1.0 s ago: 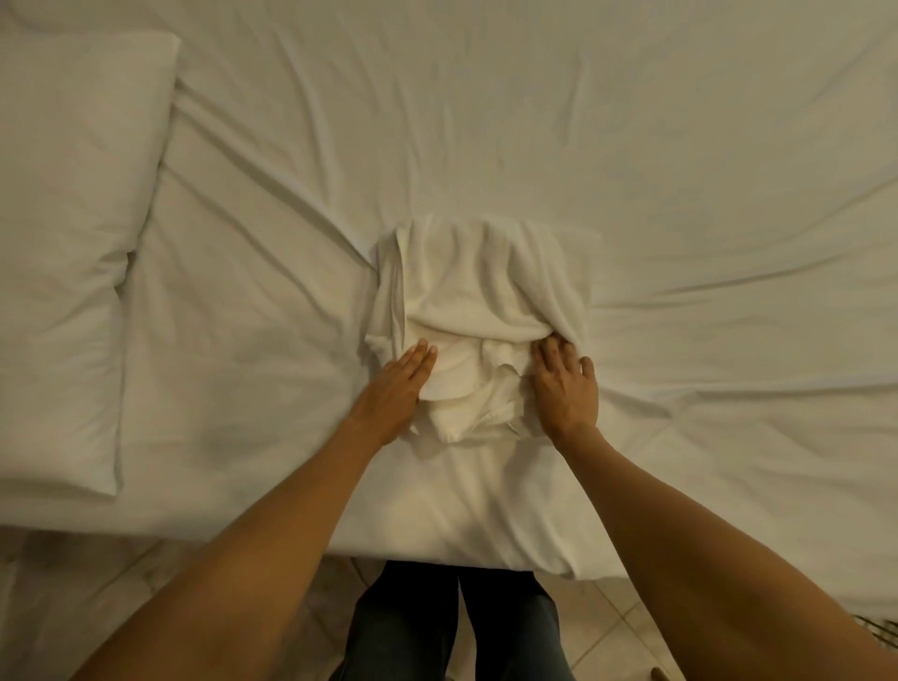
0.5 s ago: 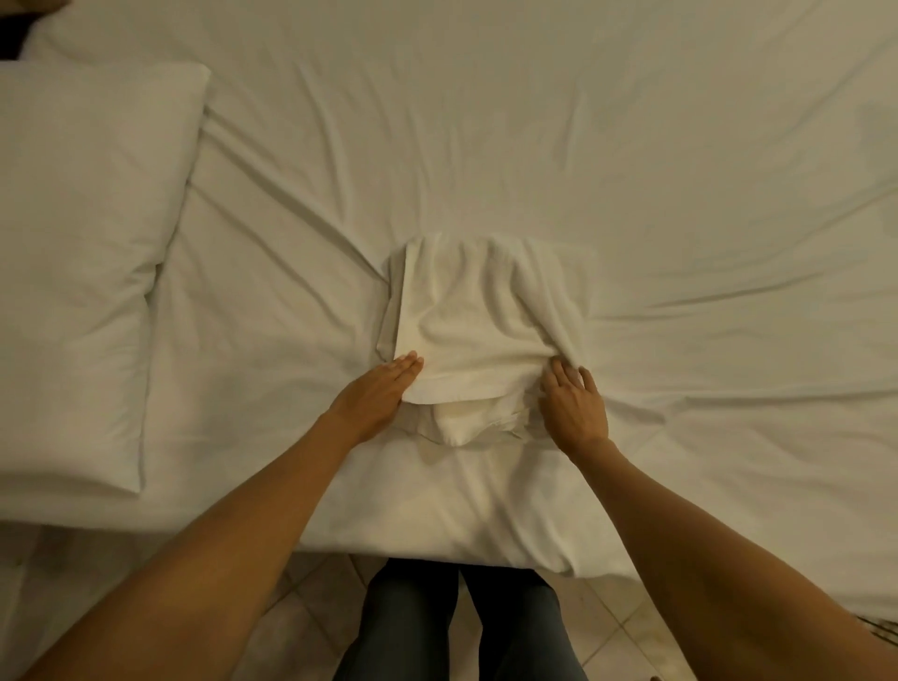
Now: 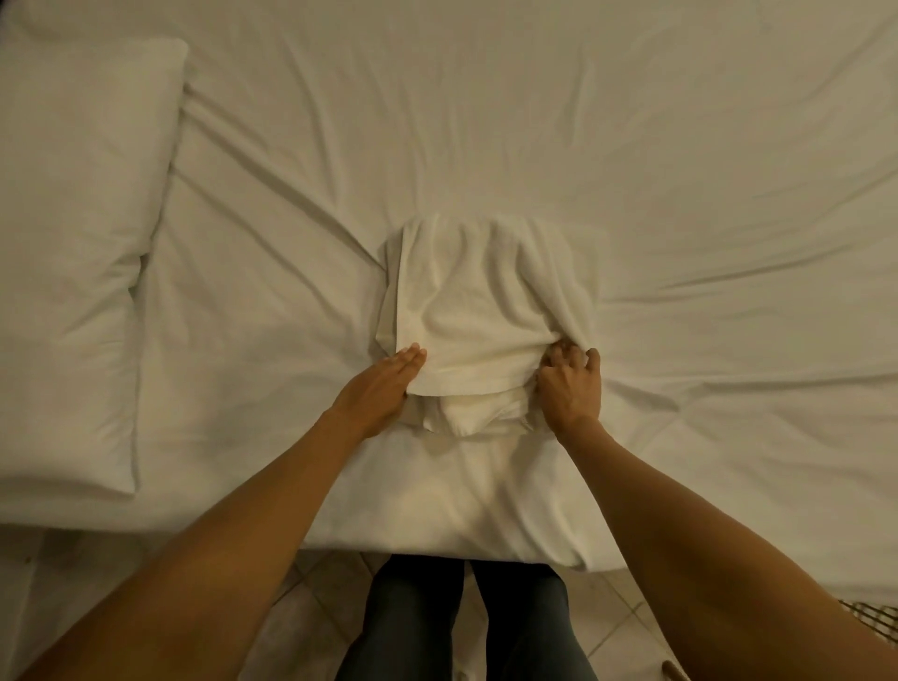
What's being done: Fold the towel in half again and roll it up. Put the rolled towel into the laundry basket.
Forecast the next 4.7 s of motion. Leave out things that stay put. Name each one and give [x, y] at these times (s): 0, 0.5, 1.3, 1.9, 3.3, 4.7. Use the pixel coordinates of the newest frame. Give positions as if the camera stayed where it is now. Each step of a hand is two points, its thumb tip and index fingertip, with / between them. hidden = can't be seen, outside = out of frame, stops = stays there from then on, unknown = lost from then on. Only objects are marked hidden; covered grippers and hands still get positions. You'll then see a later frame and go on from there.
white towel: [488, 323] [487, 328] [482, 327] [484, 326] [501, 343] outside
left hand: [399, 375]/[419, 337] [357, 394]/[391, 354] [383, 342]/[393, 324] [463, 255]/[464, 198] [444, 303]/[448, 267] outside
right hand: [551, 389]/[551, 374] [570, 433]/[553, 398] [553, 356]/[553, 342] [538, 263]/[542, 211] [590, 307]/[592, 291] outside

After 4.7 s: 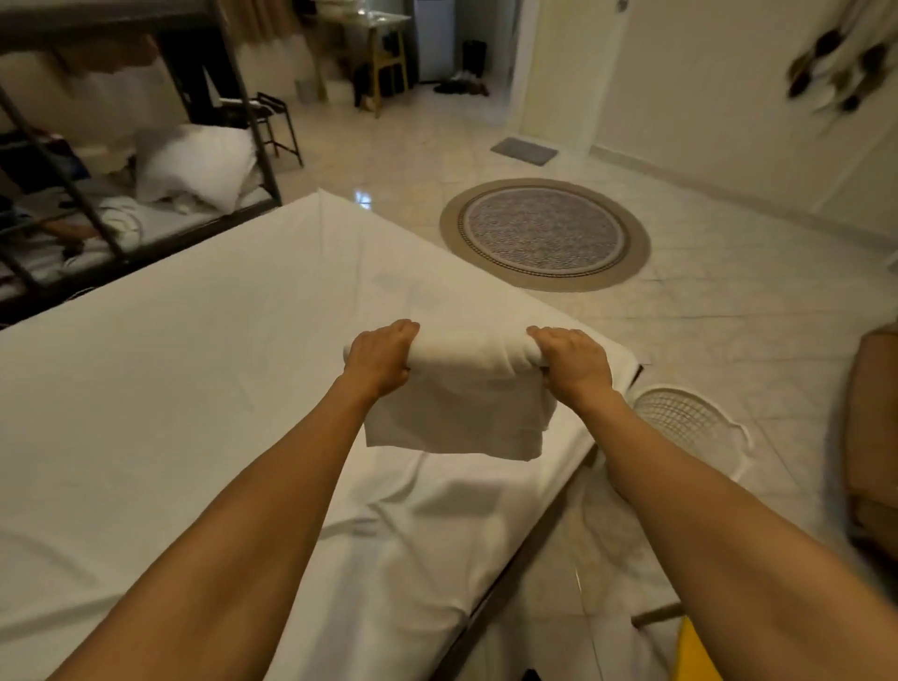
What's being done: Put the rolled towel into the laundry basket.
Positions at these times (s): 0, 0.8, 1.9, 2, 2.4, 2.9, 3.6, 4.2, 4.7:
white towel: [457, 385] [693, 379] [780, 339] [787, 339] [788, 347] [729, 392] [671, 436] [668, 439] [680, 436]
left hand: [406, 365]/[416, 334] [652, 340]/[654, 318] [788, 304]/[746, 310] [797, 305]/[760, 314] [801, 330]/[774, 337] [735, 388]/[721, 381] [668, 444]/[660, 437] [669, 451]/[666, 434] [675, 443]/[670, 434]
right hand: [550, 360]/[533, 333] [789, 378]/[781, 364] [818, 328]/[829, 342] [817, 327]/[821, 341] [803, 342]/[793, 348] [735, 398]/[739, 398] [681, 453]/[687, 452] [674, 459]/[680, 440] [700, 454]/[698, 443]

